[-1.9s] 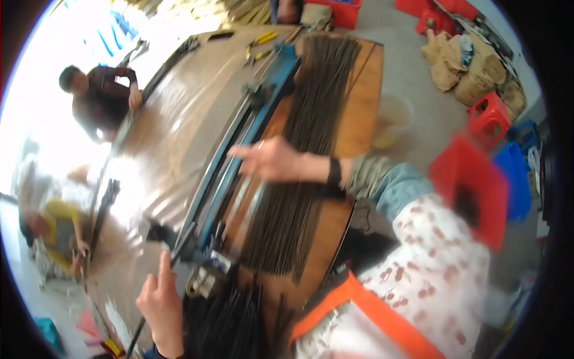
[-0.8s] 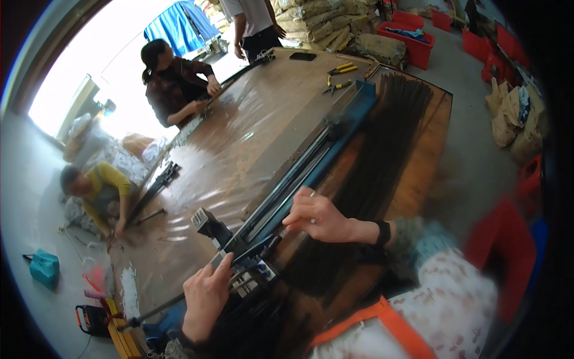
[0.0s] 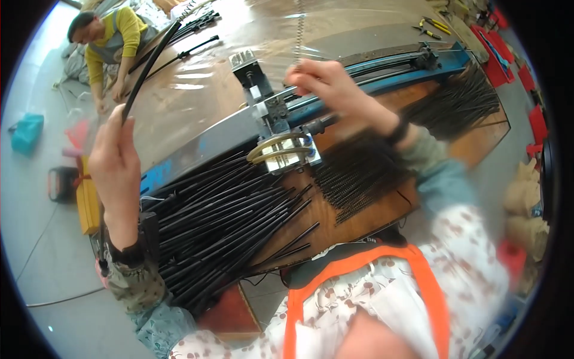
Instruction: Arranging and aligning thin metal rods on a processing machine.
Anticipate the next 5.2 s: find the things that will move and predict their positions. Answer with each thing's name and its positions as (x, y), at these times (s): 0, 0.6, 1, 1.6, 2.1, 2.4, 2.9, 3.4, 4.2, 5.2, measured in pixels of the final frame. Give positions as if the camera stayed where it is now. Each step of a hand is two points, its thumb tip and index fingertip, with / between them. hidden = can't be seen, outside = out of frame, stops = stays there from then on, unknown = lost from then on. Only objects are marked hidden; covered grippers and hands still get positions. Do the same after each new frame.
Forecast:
black umbrella shaft: (123, 121) (133, 171) (181, 147) (190, 144) (201, 138) (202, 138) (169, 126) (183, 112) stops
black umbrella shaft: hidden hidden hidden hidden hidden hidden hidden hidden (239, 216) (308, 68)
long thin coil spring: (300, 22) (188, 83) (318, 81) (316, 83) hidden hidden hidden hidden hidden hidden
long thin coil spring: hidden hidden hidden hidden hidden hidden hidden hidden (396, 161) (419, 94)
left hand: (126, 126)/(121, 110) (133, 173)/(127, 160) (204, 134)/(204, 127) (238, 118)/(234, 121) (233, 118)/(225, 123) (232, 120)/(225, 125) (193, 125)/(189, 124) (242, 192)/(236, 189) (290, 208)/(296, 191) (300, 76)/(319, 65)
right hand: (296, 79)/(292, 78) (240, 108)/(243, 106) (403, 53)/(400, 49) (404, 58)/(403, 54) (363, 123)/(357, 107) (334, 131)/(327, 120) (341, 183)/(334, 160) (337, 170)/(331, 162) (339, 187)/(331, 172) (391, 100)/(405, 66)

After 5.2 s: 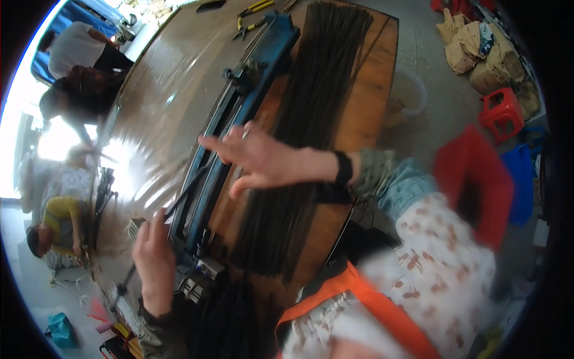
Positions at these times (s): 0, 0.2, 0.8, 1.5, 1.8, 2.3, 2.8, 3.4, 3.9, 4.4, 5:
black umbrella shaft: (154, 232) (156, 249) (109, 301) (155, 312) (168, 272) (172, 266) (175, 267) (165, 255) (145, 259) stops
long thin coil spring: (247, 144) (248, 168) (165, 217) (108, 254) (181, 200) (185, 188) hidden hidden hidden hidden hidden
black machine lever: (206, 240) (206, 240) (206, 240) (206, 240) (206, 240) (206, 240) (206, 240) (200, 235) (215, 266) stops
left hand: (161, 231)/(161, 213) (156, 250)/(158, 231) (116, 312)/(110, 308) (147, 332)/(139, 327) (160, 287)/(156, 285) (165, 258)/(168, 259) (165, 260)/(165, 264) (159, 257)/(157, 261) (222, 306)/(213, 308) (214, 292)/(209, 293) (227, 310)/(220, 298)
right hand: (229, 178)/(206, 143) (222, 192)/(207, 178) (206, 179)/(203, 173) (164, 226)/(163, 224) (221, 94)/(217, 96) (233, 86)/(233, 82) (233, 194)/(218, 192) (229, 222)/(215, 216) (270, 255)/(267, 252) (255, 259)/(254, 253) (250, 250)/(253, 242)

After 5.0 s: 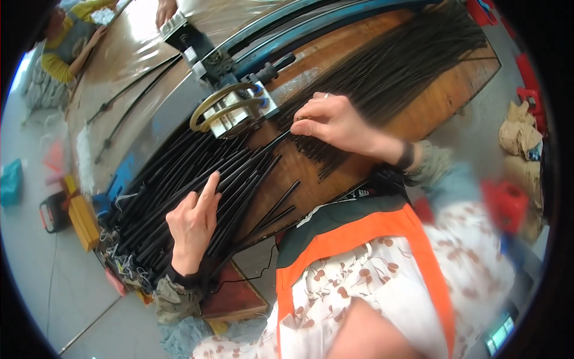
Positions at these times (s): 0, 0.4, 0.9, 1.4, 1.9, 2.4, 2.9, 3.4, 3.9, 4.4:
black umbrella shaft: (206, 192) (227, 182) (259, 60) (148, 22) (139, 98) (63, 166) (90, 267) (86, 254) (106, 216) (107, 204)
long thin coil spring: (368, 90) (384, 92) (374, 35) (381, 25) (357, 39) (190, 4) (76, 50) (182, 84) (270, 50) hidden
left hand: (214, 193)/(216, 172) (218, 190)/(223, 168) (186, 95)/(196, 76) (222, 59)/(233, 36) (163, 103)/(171, 85) (85, 167)/(70, 151) (99, 240)/(89, 231) (112, 205)/(105, 193) (173, 128)/(168, 132) (172, 134)/(167, 138)
right hand: (295, 126)/(299, 120) (310, 120)/(312, 109) (358, 45)/(361, 21) (361, 22)/(365, 3) (302, 49)/(297, 29) (282, 48)/(284, 44) (170, 120)/(170, 113) (331, 3)/(328, 5) (390, 1)/outside (348, 34)/(338, 21)

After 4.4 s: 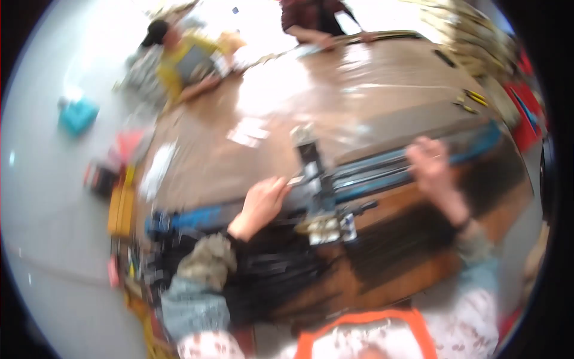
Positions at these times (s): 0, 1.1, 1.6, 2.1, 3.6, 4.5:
black umbrella shaft: (247, 196) (238, 90) stops
black umbrella shaft: hidden hidden hidden hidden (306, 238) (295, 162)
long thin coil spring: hidden hidden hidden hidden (415, 224) (432, 185)
left hand: (292, 188)/(286, 188) (241, 162)/(241, 152) (121, 318)/(116, 272) (134, 357)/(134, 351) (335, 236)/(339, 231) (341, 174)/(358, 161)
right hand: (422, 168)/(419, 158) (375, 261)/(380, 252) (379, 255)/(378, 250) (369, 253)/(368, 247) (387, 227)/(394, 207) (423, 193)/(431, 170)

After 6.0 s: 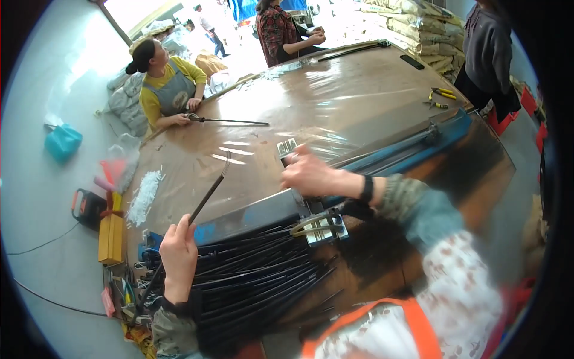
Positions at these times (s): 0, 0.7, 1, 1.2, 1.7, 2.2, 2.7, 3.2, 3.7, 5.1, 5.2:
black umbrella shaft: (182, 233) (227, 206) (229, 206) (239, 211) (226, 214) (237, 216) (217, 162) stops
black umbrella shaft: hidden hidden hidden hidden hidden hidden hidden hidden (263, 275) (338, 177) (327, 173)
long thin coil spring: (235, 139) (344, 165) (348, 159) (355, 162) hidden hidden hidden hidden hidden hidden hidden
long thin coil spring: hidden hidden hidden hidden hidden hidden hidden hidden (399, 221) (426, 171) (432, 163)
left hand: (191, 227)/(189, 215) (280, 190)/(272, 194) (284, 187)/(277, 192) (285, 191)/(279, 196) (277, 193)/(270, 197) (279, 191)/(279, 191) (270, 254)/(260, 255) (290, 269)/(290, 265) (312, 262)/(307, 260) (360, 178)/(364, 171) (353, 170)/(357, 164)
right hand: (288, 185)/(292, 184) (407, 135)/(410, 135) (408, 134)/(409, 133) (409, 146)/(406, 141) (364, 203)/(361, 189) (356, 222)/(348, 203) (359, 237)/(359, 230) (345, 249)/(343, 244) (349, 247)/(344, 239) (414, 184)/(417, 156) (426, 178)/(427, 154)

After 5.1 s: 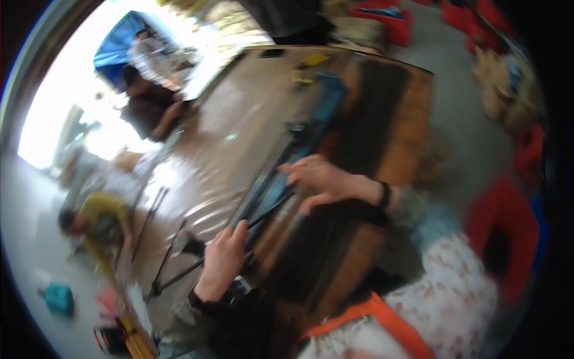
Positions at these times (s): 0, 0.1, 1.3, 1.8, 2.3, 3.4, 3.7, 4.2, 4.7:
black umbrella shaft: (220, 250) (210, 251) (143, 311) (157, 334) (167, 318) (192, 307) (188, 297) (189, 297) (165, 286)
long thin coil spring: (309, 180) (309, 169) (167, 226) (136, 235) (206, 245) hidden hidden hidden hidden
black machine lever: (249, 258) (249, 258) (249, 258) (249, 258) (249, 258) (249, 258) (249, 258) (253, 255) (265, 234)
left hand: (241, 235)/(242, 227) (231, 233)/(233, 224) (145, 311)/(140, 307) (158, 334)/(151, 329) (173, 311)/(169, 306) (207, 279)/(207, 281) (204, 275)/(204, 280) (208, 272)/(205, 276) (178, 281)/(176, 276)
right hand: (303, 201)/(288, 174) (309, 189)/(299, 163) (249, 214)/(246, 210) (199, 270)/(198, 266) (257, 177)/(255, 178) (265, 200)/(257, 195) (273, 244)/(263, 236) (265, 256)/(254, 245) (290, 266)/(285, 262)

